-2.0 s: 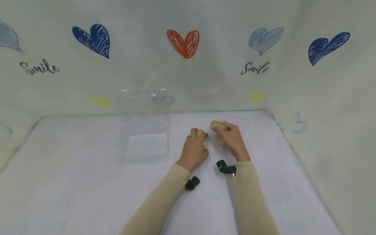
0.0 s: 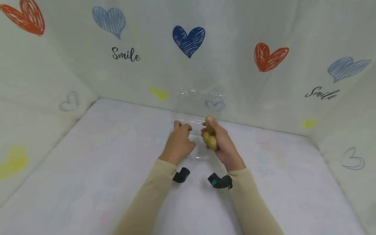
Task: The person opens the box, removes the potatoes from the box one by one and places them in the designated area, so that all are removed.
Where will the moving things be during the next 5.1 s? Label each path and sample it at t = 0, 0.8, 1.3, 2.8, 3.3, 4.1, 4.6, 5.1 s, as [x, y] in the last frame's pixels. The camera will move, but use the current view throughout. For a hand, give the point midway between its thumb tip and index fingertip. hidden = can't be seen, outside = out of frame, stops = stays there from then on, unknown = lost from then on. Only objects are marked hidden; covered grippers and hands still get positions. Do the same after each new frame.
bunch of three yellow potatoes: [210, 134] [209, 134] [211, 133] [198, 142] [196, 142] [201, 145] stops
left hand: [190, 137] [189, 139] [205, 144] [193, 147] [189, 142] [192, 136] [164, 112] [167, 134]
right hand: [207, 121] [199, 125] [202, 125] [197, 136] [194, 138] [217, 119] [219, 123] [217, 137]

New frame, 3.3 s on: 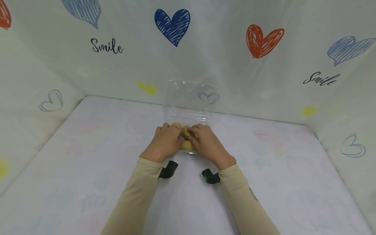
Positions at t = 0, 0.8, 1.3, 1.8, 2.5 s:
clear plastic clamshell box: [188, 127] [188, 127] [188, 133] [187, 135] hidden
left hand: [181, 139] [183, 132] [151, 108] [157, 131] unknown
right hand: [187, 134] [210, 112] [212, 117] [211, 132] unknown

